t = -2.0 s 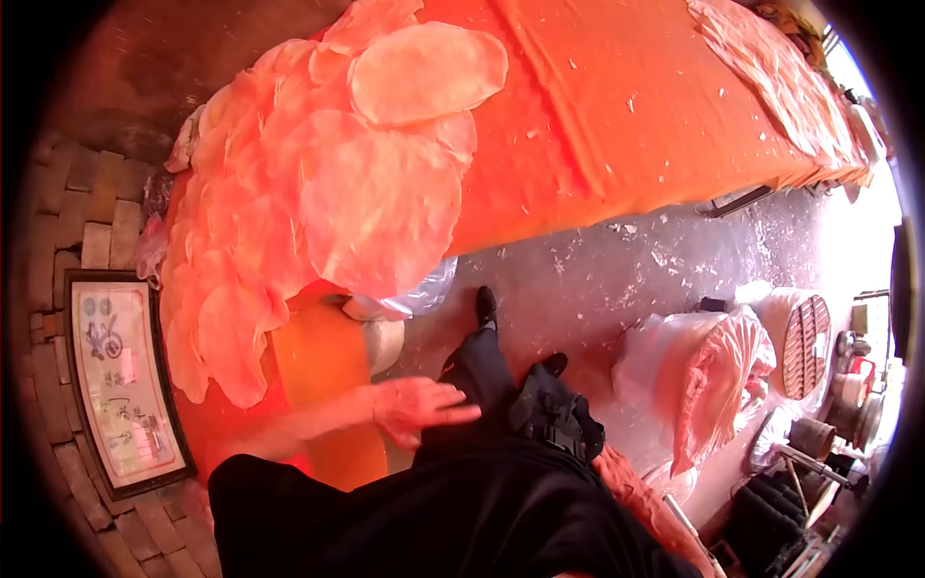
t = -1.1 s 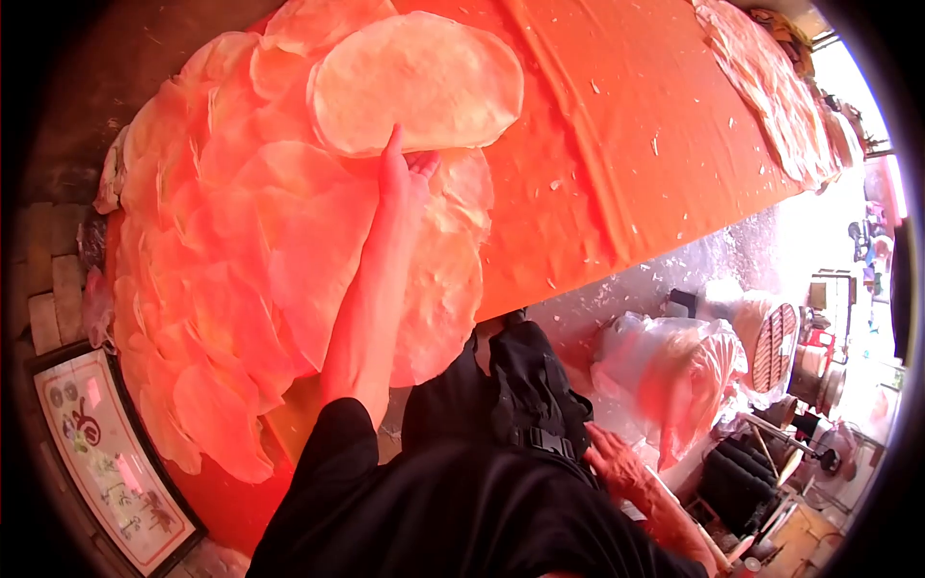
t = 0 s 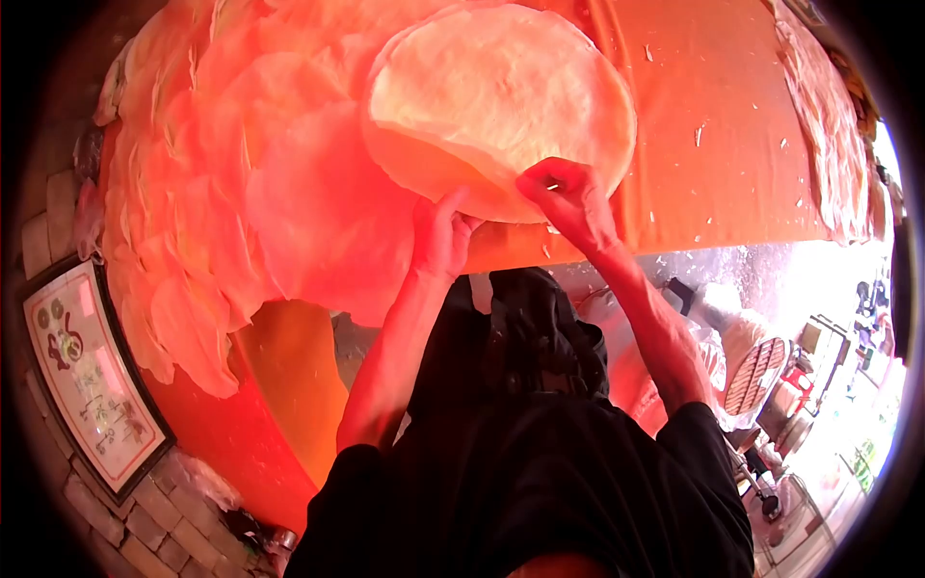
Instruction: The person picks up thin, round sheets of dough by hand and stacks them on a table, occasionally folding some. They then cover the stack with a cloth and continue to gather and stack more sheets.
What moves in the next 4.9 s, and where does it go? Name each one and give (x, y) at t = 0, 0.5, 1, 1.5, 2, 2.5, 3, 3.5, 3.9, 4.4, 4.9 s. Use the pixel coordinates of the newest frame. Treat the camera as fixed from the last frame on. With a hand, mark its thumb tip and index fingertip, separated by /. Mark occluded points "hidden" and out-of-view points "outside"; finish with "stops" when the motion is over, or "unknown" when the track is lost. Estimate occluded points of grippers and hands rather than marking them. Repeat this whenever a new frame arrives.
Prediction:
thin round dough sheet: (502, 104) (499, 109) (543, 38) outside outside outside hidden hidden hidden hidden hidden
thin round dough sheet: hidden hidden (478, 155) (476, 124) (480, 121) (515, 75) (561, 21) hidden hidden hidden hidden
thin round dough sheet: hidden hidden hidden hidden hidden (457, 146) (434, 100) (591, 27) (563, 37) (563, 37) hidden
thin round dough sheet: (347, 214) (347, 214) (347, 214) (347, 214) (347, 214) (347, 214) (347, 214) (347, 214) (358, 221) (350, 224) (552, 43)
left hand: (452, 178)/(467, 170) (459, 185)/(462, 176) (436, 211)/(439, 216) (399, 197)/(432, 177) (420, 196)/(443, 187) (382, 226)/(426, 209) (377, 218)/(413, 199) (312, 313)/(305, 307) (319, 310)/(324, 311) (311, 304)/(315, 301) (322, 259)/(310, 246)
right hand: (523, 185)/(522, 184) (513, 191)/(519, 185) (630, 20)/(629, 21) (503, 142)/(503, 114) (503, 164)/(505, 165) unknown

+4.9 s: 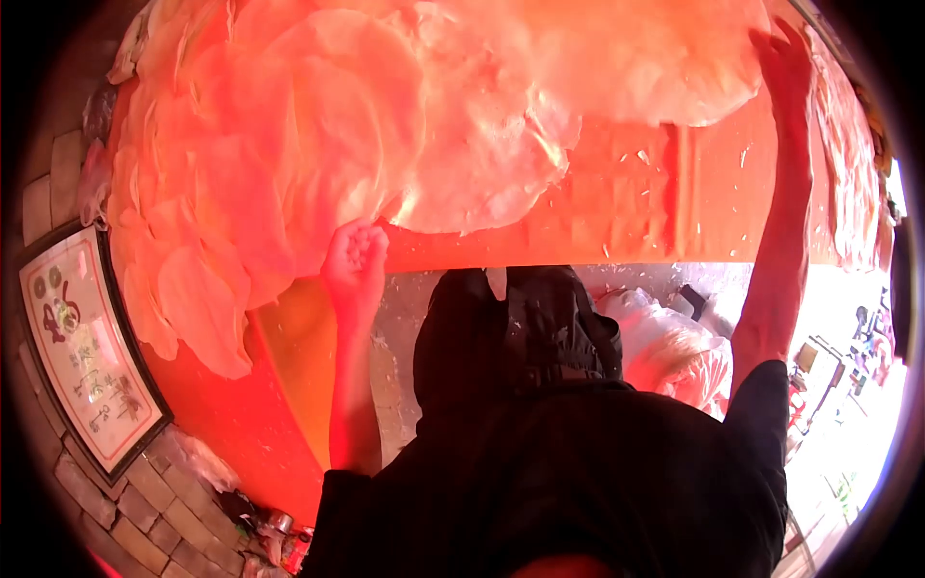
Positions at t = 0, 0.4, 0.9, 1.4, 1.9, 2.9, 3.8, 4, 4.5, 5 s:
thin round dough sheet: (470, 130) (479, 121) (592, 53) (665, 34) (662, 46) (662, 46) hidden hidden hidden hidden
thin round dough sheet: hidden hidden (347, 115) (354, 147) (424, 173) (421, 151) (663, 40) stops
left hand: (381, 237)/(366, 221) (366, 214)/(359, 186) (282, 220)/(284, 204) (409, 201)/(412, 186) (504, 220)/(489, 183) (333, 220)/(346, 201) (644, 18)/outside outside outside outside
right hand: (752, 29)/(770, 20) (562, 112)/(569, 109) (724, 62)/(714, 49) (788, 66)/(797, 72) (535, 132)/(500, 149) (613, 91)/(593, 88) (769, 135)/(782, 135) (737, 166)/(755, 160) stops

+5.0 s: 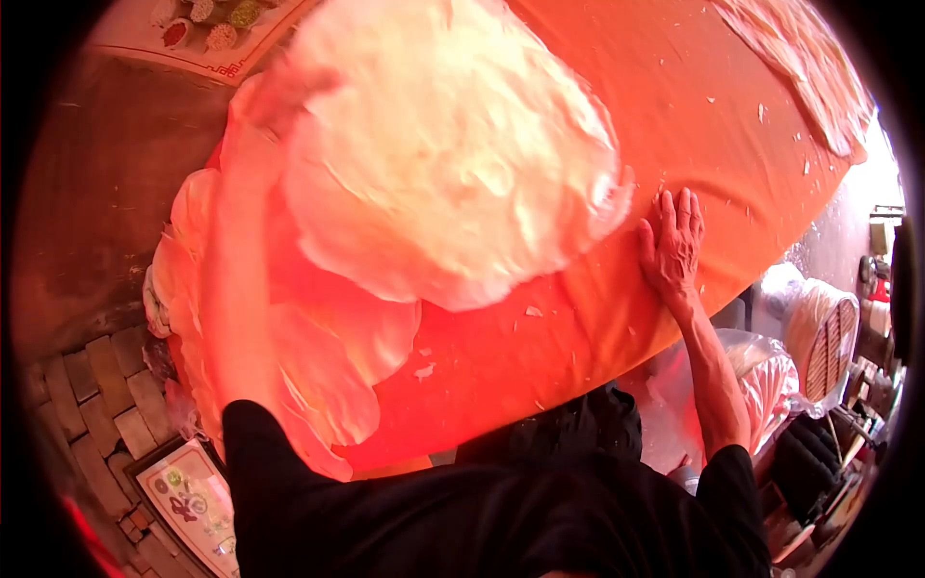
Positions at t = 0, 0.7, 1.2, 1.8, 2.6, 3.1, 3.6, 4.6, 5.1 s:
bunch of round dough sheets: (325, 58) (567, 183) stops
thin round dough sheet: hidden hidden hidden hidden hidden (313, 322) (279, 412) (412, 342) (428, 338)
left hand: (337, 87)/(330, 61) (554, 317)/(554, 260) (345, 138)/(339, 138) (501, 143)/(490, 116) (423, 440)/(420, 425) (400, 452)/(401, 439) (347, 415)/(373, 406) (385, 380)/(396, 369) (387, 370)/(394, 361)
right hand: (646, 224)/(669, 192) (656, 230)/(674, 196) (671, 225)/(688, 197) (654, 227)/(678, 193) (445, 369)/(450, 354) (373, 338)/(383, 339) (231, 405)/(237, 389) (383, 409)/(387, 382) (384, 409)/(390, 395)

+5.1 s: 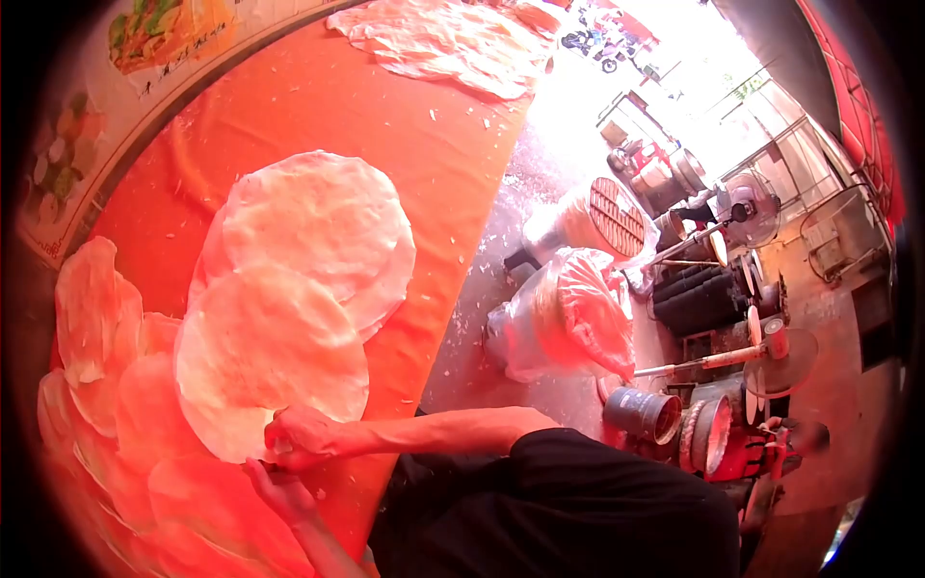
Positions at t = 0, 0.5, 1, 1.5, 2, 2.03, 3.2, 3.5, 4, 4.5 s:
thin round dough sheet: (272, 361) (272, 359) (271, 358) (253, 258) (272, 270) (272, 270) hidden hidden hidden hidden
thin round dough sheet: hidden hidden hidden (267, 412) (226, 425) (228, 424) (257, 315) (257, 315) hidden hidden
thin round dough sheet: hidden hidden hidden hidden hidden hidden (174, 441) (162, 502) (161, 469) (276, 384)
left hand: (269, 448)/(271, 440) (269, 443)/(269, 438) (268, 437)/(266, 433) (274, 497)/(265, 492) (229, 484)/(222, 469) (227, 476)/(223, 458) (329, 529)/(323, 522) (322, 533)/(319, 525) (279, 498)/(298, 476) (273, 456)/(284, 442)
right hand: (282, 463)/(278, 446) (273, 450)/(272, 440) (274, 453)/(268, 440) (266, 156)/(253, 152) (300, 338)/(300, 319) (286, 370)/(280, 348) (225, 443)/(244, 446) (194, 478)/(199, 463) (112, 370)/(119, 357) (313, 301)/(311, 273)

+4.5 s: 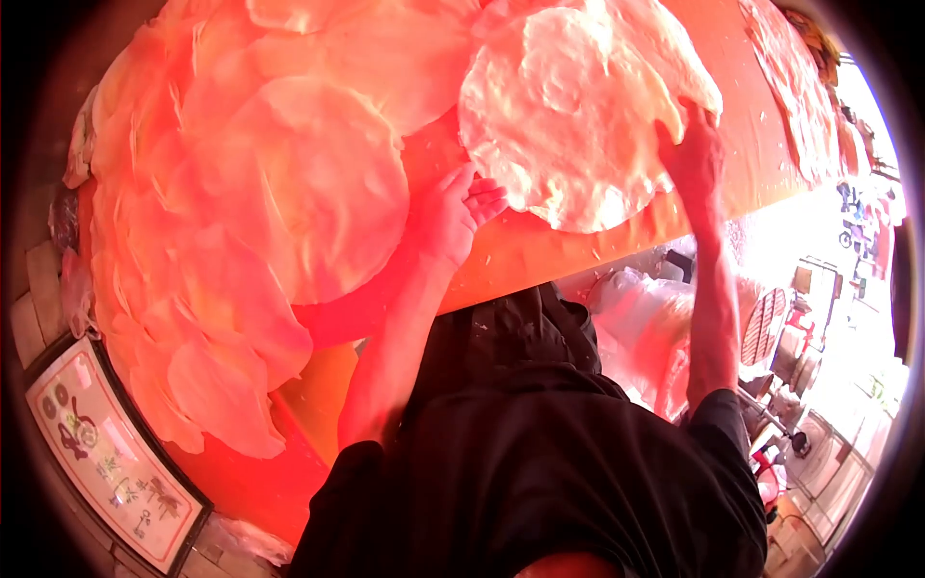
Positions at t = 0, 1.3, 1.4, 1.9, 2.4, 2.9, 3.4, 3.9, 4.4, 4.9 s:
thin round dough sheet: (321, 188) (321, 188) (321, 188) (321, 188) (321, 188) (321, 188) (341, 210) (421, 160) (420, 149) (452, 123)
thin round dough sheet: (567, 123) (557, 115) (627, 105) (706, 131) hidden hidden hidden hidden hidden hidden
thin round dough sheet: hidden hidden (491, 173) (530, 144) (614, 56) (590, 71) hidden hidden hidden hidden
left hand: (465, 168)/(480, 170) (449, 191)/(453, 186) (421, 196)/(424, 189) (449, 185)/(465, 179) (432, 148)/(445, 127) (436, 295)/(442, 285) (377, 285)/(392, 267) (367, 238)/(392, 210) (367, 232)/(404, 200) (369, 227)/(380, 206)
right hand: (662, 117)/(682, 102) (616, 139)/(614, 135) (709, 109)/(700, 104) (593, 163)/(588, 126) (732, 0)/outside (437, 165)/(443, 149) (383, 184)/(373, 182) (450, 240)/(453, 187) (426, 240)/(427, 217) (424, 223)/(426, 209)

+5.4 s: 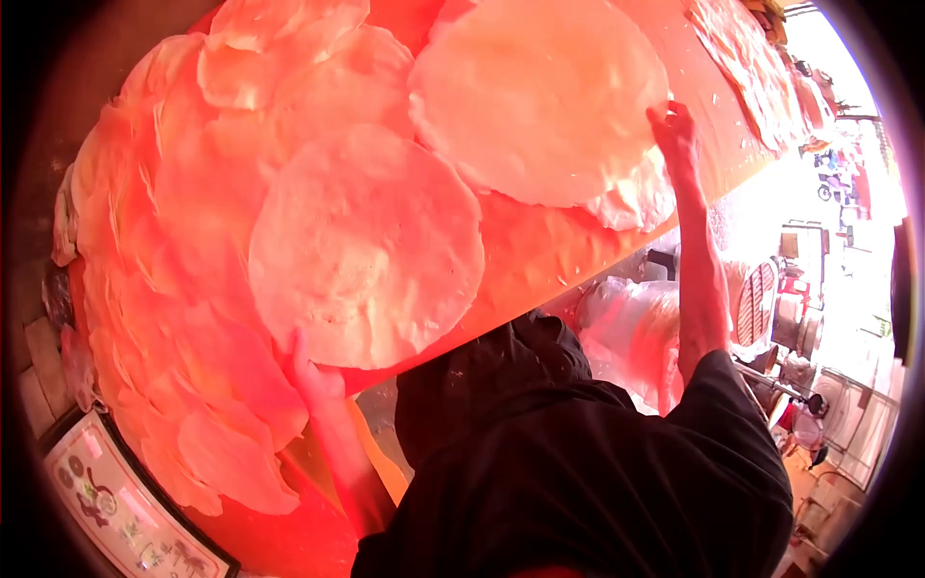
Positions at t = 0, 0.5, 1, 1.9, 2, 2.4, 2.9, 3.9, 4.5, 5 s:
thin round dough sheet: (538, 98) (589, 75) hidden hidden hidden hidden hidden hidden hidden hidden
thin round dough sheet: (367, 246) (425, 128) (530, 91) (476, 60) hidden hidden hidden hidden hidden hidden
thin round dough sheet: hidden hidden (335, 116) (254, 104) (304, 125) (423, 171) (428, 157) (577, 126) (659, 133) hidden
thin round dough sheet: hidden hidden hidden hidden hidden hidden hidden (351, 222) (505, 81) (562, 96)
left hand: (298, 329)/(292, 309) (318, 225)/(344, 185) (341, 230)/(346, 226) (320, 247)/(349, 230) (319, 240)/(345, 215) (346, 239)/(363, 214) (387, 213)/(399, 211) (289, 285)/(283, 270) (297, 173)/(299, 151) (315, 182)/(302, 154)
right hand: (650, 111)/(668, 105) (434, 103)/(425, 75) (598, 82)/(592, 93) (293, 82)/(291, 100) (383, 77)/(378, 94) (536, 182)/(555, 168) (408, 218)/(414, 221) (637, 128)/(665, 106) (529, 72)/(512, 69) (598, 169)/(610, 157)

